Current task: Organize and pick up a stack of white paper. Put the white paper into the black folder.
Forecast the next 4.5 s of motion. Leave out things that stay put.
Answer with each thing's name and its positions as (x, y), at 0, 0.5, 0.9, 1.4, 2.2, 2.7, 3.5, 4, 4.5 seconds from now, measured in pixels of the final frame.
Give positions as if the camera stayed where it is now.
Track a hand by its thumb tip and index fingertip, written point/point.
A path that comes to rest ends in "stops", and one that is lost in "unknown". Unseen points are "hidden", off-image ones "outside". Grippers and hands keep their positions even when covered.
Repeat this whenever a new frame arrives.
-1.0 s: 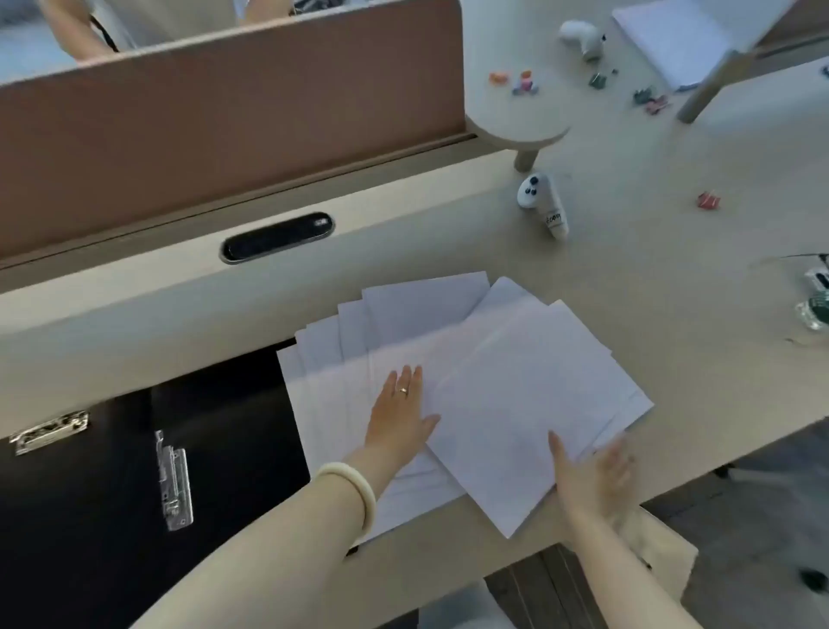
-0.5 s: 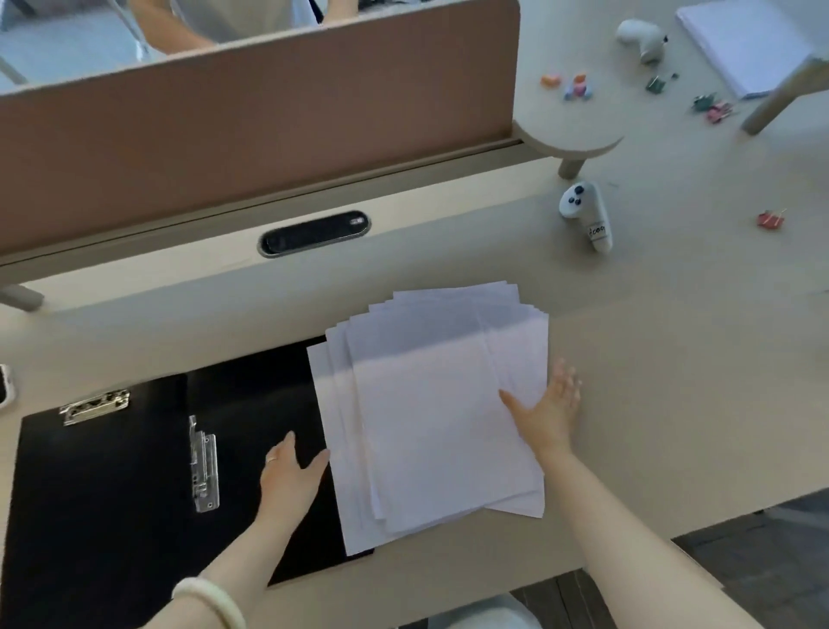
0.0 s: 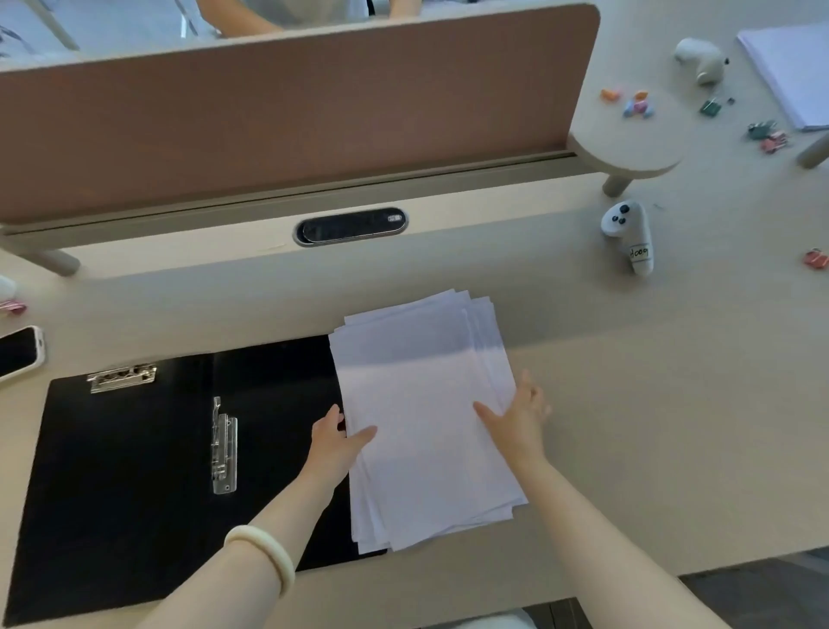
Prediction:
stack of white paper: (425, 418) (417, 470) (436, 409) (395, 435) (397, 390) (399, 398) (336, 445) (303, 451) (300, 445)
left hand: (376, 426)/(340, 406) (379, 476)/(378, 445) (377, 437)/(378, 412) (354, 468)/(353, 437) (331, 433)/(324, 401) (322, 436)/(301, 397) (260, 482)/(269, 476) (228, 495)/(218, 491) (204, 409)/(204, 386)
right hand: (477, 402)/(527, 375) (458, 461)/(471, 454) (491, 429)/(493, 401) (443, 446)/(467, 399) (463, 424)/(473, 408) (451, 427)/(463, 388) (405, 453)/(397, 454) (366, 461)/(363, 463) (347, 453)/(360, 434)

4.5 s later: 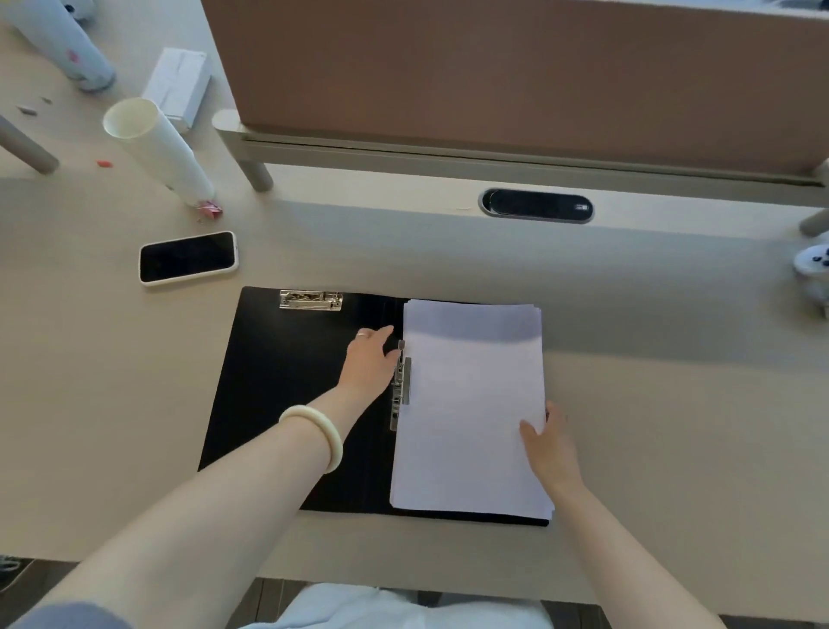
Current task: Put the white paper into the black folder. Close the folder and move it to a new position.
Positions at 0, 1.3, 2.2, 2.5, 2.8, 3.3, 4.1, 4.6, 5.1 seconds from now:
black folder: (378, 405) (378, 405) (463, 444) (471, 408) (471, 407) (468, 402) (540, 340) (683, 335) (667, 330)
left hand: (395, 348)/(389, 327) (374, 420)/(352, 344) (478, 530)/(435, 430) (456, 491)/(458, 437) (428, 492)/(424, 442) (406, 429)/(395, 416) (456, 397)/(450, 371) (623, 352)/(602, 340) (634, 395)/(631, 351)
right hand: (526, 424)/(533, 409) (505, 458)/(538, 418) (550, 438)/(549, 424) (529, 481)/(540, 435) (495, 505)/(503, 450) (530, 462)/(553, 416) (617, 405)/(626, 377) (743, 368)/(779, 322) (695, 398)/(704, 354)

